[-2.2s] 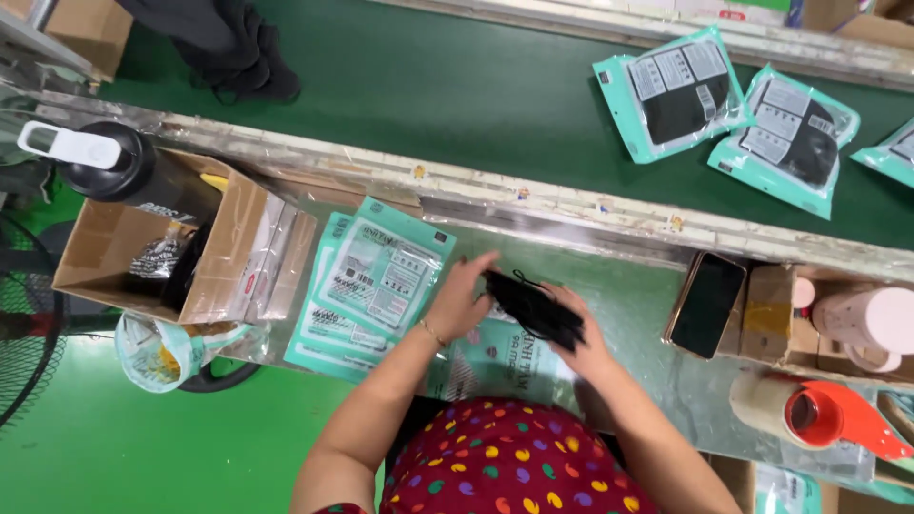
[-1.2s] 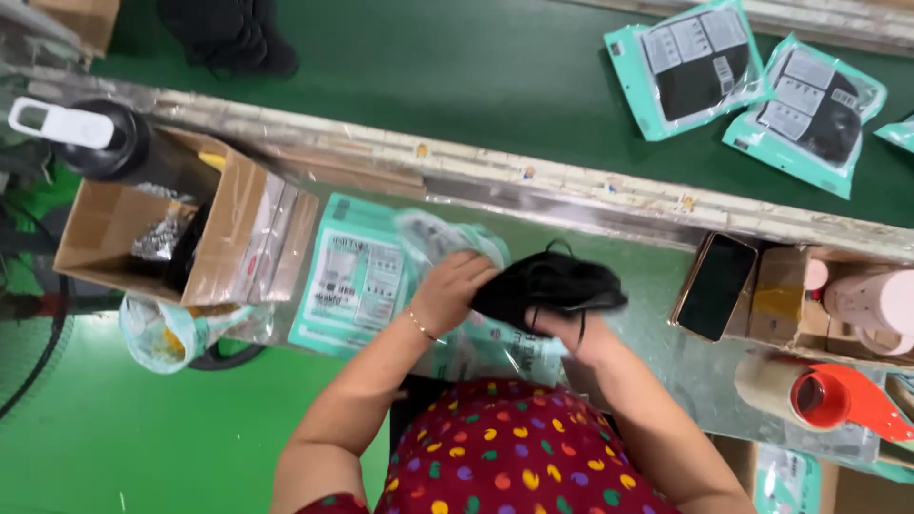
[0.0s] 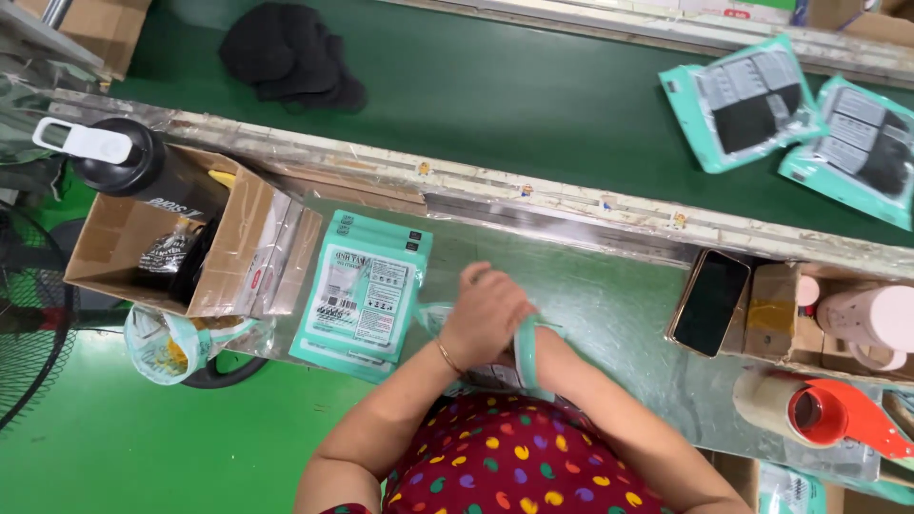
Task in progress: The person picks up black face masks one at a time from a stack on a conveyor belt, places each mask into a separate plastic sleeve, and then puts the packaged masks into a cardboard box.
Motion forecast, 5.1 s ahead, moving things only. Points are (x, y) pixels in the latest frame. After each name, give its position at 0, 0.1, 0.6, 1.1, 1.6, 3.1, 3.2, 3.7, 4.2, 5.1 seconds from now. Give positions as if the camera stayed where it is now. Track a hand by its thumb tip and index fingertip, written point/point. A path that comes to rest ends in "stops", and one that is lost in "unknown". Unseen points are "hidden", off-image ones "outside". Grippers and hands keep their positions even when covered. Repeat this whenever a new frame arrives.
stack of black face masks: (495, 332) (487, 335) (508, 350) (495, 339) hidden hidden hidden hidden hidden hidden
teal plastic mask pouch: (500, 357) (498, 341) (510, 348) (507, 338) (641, 184) (655, 143) stops
stack of black face masks: (293, 57) (293, 57) (293, 57) (293, 57) (293, 57) (543, 297) (531, 310) (533, 301) (530, 302) (522, 304)
teal plastic mask pouch: (364, 293) (364, 293) (364, 293) (364, 293) (364, 293) (364, 293) (364, 293) (373, 289) (412, 265) (475, 338)
left hand: (528, 315)/(527, 310) (507, 286)/(500, 282) (527, 325)/(520, 319) (510, 303)/(502, 303) (417, 168)/(390, 129) (504, 312)/(500, 249) (499, 302)/(504, 258) (395, 245)/(384, 230) (467, 302)/(481, 286) (488, 284)/(484, 286)
right hand: (495, 360)/(488, 342) (514, 338)/(505, 332) (530, 325)/(528, 316) (533, 330)/(542, 327) (628, 270)/(620, 260) (534, 321)/(566, 269) (523, 338)/(547, 275) (538, 336)/(535, 308) (528, 338)/(530, 298) (528, 334)/(521, 316)

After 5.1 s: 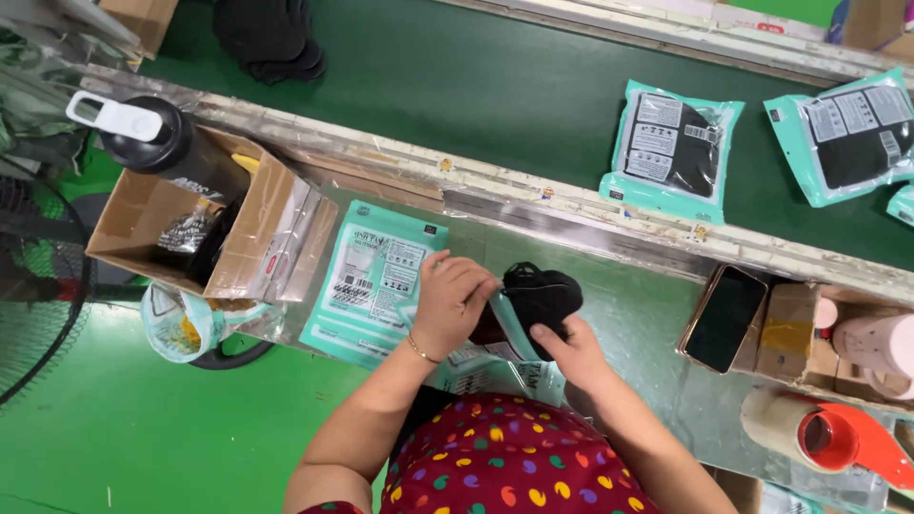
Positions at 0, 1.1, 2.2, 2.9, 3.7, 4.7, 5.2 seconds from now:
stack of black face masks: (534, 304) (513, 360) hidden hidden hidden hidden hidden
teal plastic mask pouch: (488, 336) (515, 362) (592, 244) (678, 162) stops
stack of black face masks: (271, 39) (271, 39) (271, 39) (384, 36) (525, 309) (533, 303) (536, 331)
left hand: (496, 284)/(492, 286) (523, 340)/(517, 335) (447, 257)/(439, 239) (403, 93)/(399, 57) (503, 337)/(505, 269) (510, 324)/(505, 260) (460, 277)/(472, 259)
right hand: (532, 336)/(526, 319) (529, 339)/(527, 329) (632, 276)/(621, 269) (557, 305)/(560, 287) (533, 350)/(548, 287) (530, 330)/(555, 285) (535, 321)/(544, 283)

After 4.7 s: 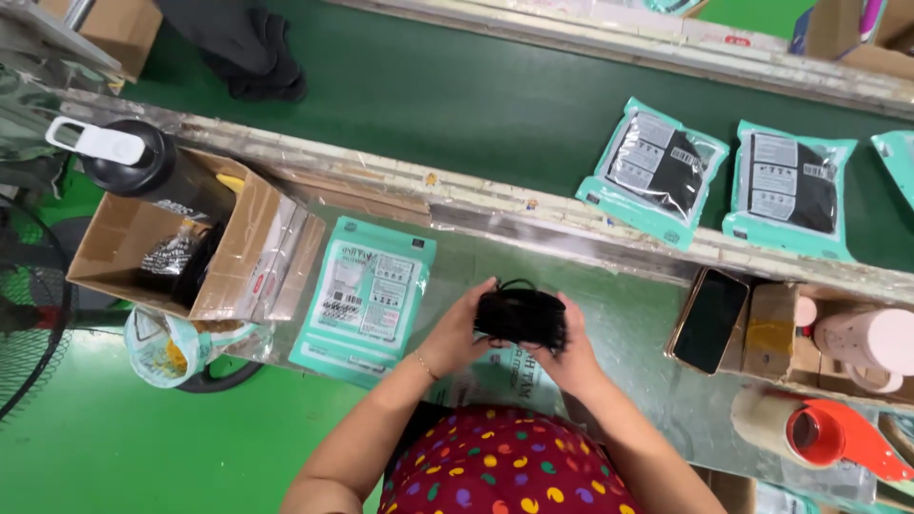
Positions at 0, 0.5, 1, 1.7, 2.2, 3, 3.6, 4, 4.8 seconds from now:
teal plastic mask pouch: (790, 187) (790, 187) (790, 187) (790, 187) (790, 187) (790, 187) (790, 187) (790, 187) outside
teal plastic mask pouch: (656, 171) (656, 171) (656, 171) (656, 171) (656, 171) (656, 171) (656, 171) (656, 171) (819, 180)
stack of black face masks: (520, 316) (525, 342) (538, 324) (574, 300) (542, 318) (552, 387) (546, 374) (553, 349) hidden
teal plastic mask pouch: (366, 294) (366, 294) (374, 312) (549, 315) (684, 414) outside outside (859, 510) outside
left hand: (499, 336)/(492, 272) (448, 290)/(459, 272) (399, 251)/(390, 243) (498, 336)/(515, 328) (509, 296)/(506, 294) (539, 350)/(536, 341) (506, 311)/(507, 300) (504, 299)/(504, 286) unknown
right hand: (519, 341)/(543, 295) (524, 331)/(532, 293) (545, 330)/(543, 304) (548, 315)/(549, 294) (528, 353)/(524, 335) (533, 343)/(535, 337) (543, 344)/(559, 339) (582, 337)/(595, 339) (764, 152)/(782, 107)

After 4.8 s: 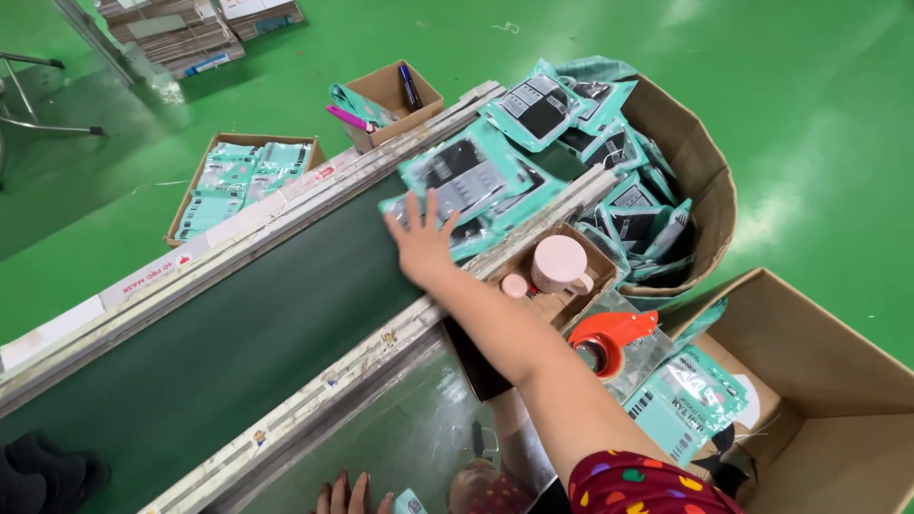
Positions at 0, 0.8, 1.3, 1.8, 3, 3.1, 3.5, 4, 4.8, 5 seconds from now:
stack of black face masks: (50, 474) (50, 474) (50, 474) (50, 474) (50, 474) (50, 474) (24, 478) outside (368, 513) (382, 497)
rounded cardboard bin: (660, 186) (660, 186) (660, 186) (637, 158) hidden hidden hidden hidden hidden hidden
right hand: (409, 246)/(390, 216) (622, 144)/(651, 104) (654, 267)/(708, 261) (648, 252)/(649, 242) outside/(361, 508) outside outside outside/(315, 500) outside/(327, 501) (360, 505)/(341, 493)

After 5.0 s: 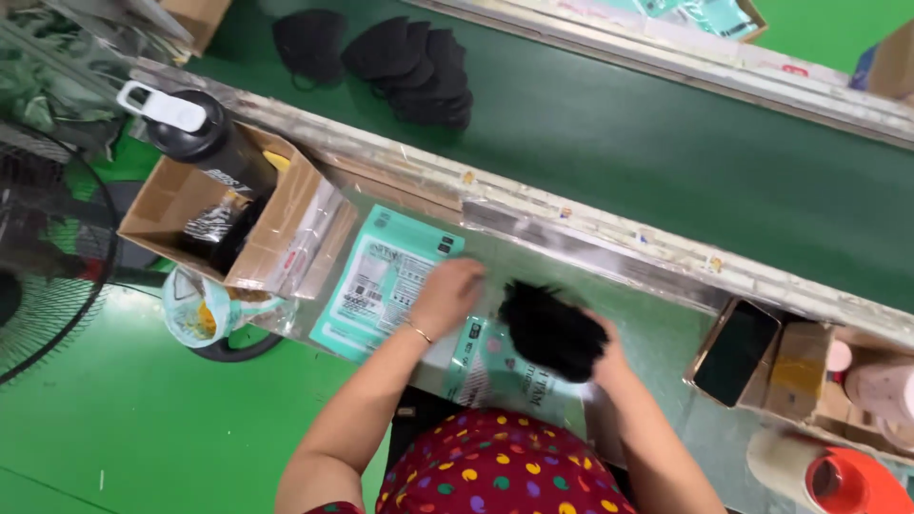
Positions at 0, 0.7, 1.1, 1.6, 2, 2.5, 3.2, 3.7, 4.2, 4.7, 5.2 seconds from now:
stack of black face masks: (553, 331) (568, 299) (563, 307) (540, 304) (502, 340) (504, 357) hidden hidden hidden hidden hidden
teal plastic mask pouch: (383, 283) (488, 260) (554, 325) (544, 337) (536, 348) (553, 362) (623, 268) outside stops
stack of black face masks: (410, 70) (410, 70) (410, 70) (410, 70) (410, 70) (410, 70) (410, 70) (411, 54) (570, 319) (545, 323) (547, 313)
teal plastic mask pouch: hidden (427, 285) (427, 285) (427, 285) (427, 285) (427, 285) (427, 285) (427, 285) (427, 285) (427, 285) (408, 281)
left hand: (468, 287)/(478, 268) (494, 309)/(500, 298) (520, 305)/(517, 277) (506, 281)/(499, 281) (527, 289)/(520, 287) (539, 317)/(534, 306) (485, 212)/(474, 184) (432, 107)/(425, 77) (531, 326)/(540, 273) (511, 316)/(530, 280) (424, 235)/(414, 227)
right hand: (556, 324)/(553, 301) (546, 326)/(548, 309) (530, 329)/(531, 308) (536, 338)/(536, 321) (526, 354)/(522, 343) (540, 324)/(538, 310) (624, 300)/(619, 297) (574, 320)/(578, 311) (554, 329)/(570, 287) (530, 343)/(552, 291) (552, 324)/(557, 286)

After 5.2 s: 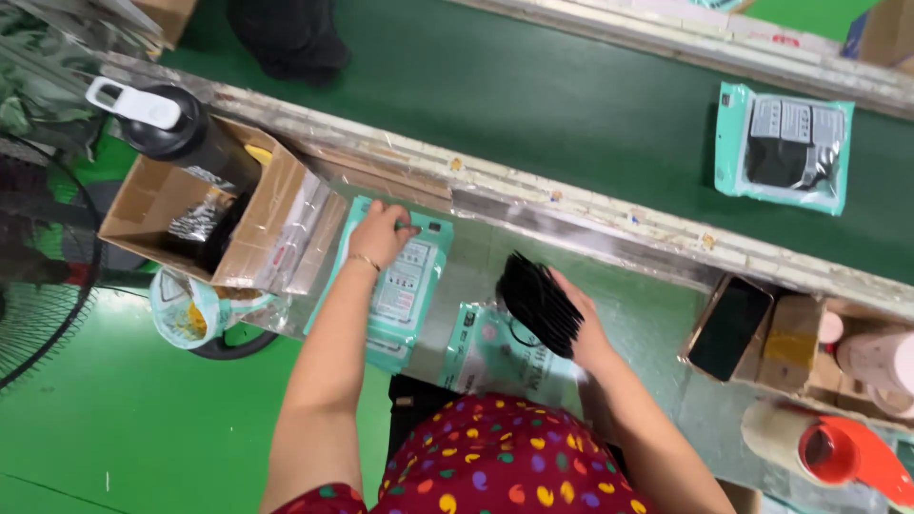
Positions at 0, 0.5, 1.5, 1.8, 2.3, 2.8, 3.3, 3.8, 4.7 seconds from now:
stack of black face masks: (540, 304) (560, 281) (505, 346) (501, 326) (505, 336) hidden hidden hidden hidden
teal plastic mask pouch: (393, 281) (474, 232) (515, 357) (522, 327) (522, 333) (748, 204) (794, 151) stops
stack of black face masks: (288, 36) (288, 36) (288, 36) (288, 36) (288, 36) (288, 36) (481, 109) (551, 298) (543, 301)
teal plastic mask pouch: hidden (430, 279) (430, 279) (430, 279) (430, 279) (430, 279) (430, 279) (430, 279) (387, 284)
left hand: (413, 234)/(403, 226) (486, 281)/(490, 270) (541, 295)/(532, 290) (525, 278)/(512, 277) (526, 295)/(516, 284) (453, 133)/(409, 81) (474, 159)/(481, 145) (530, 334)/(525, 251) (415, 243)/(404, 240)
right hand: (546, 314)/(548, 276) (536, 315)/(539, 289) (515, 346)/(516, 338) (539, 318)/(543, 302) (538, 309)/(544, 307) (618, 293)/(617, 290) (572, 300)/(592, 279) (536, 328)/(568, 272) (543, 320)/(555, 300)

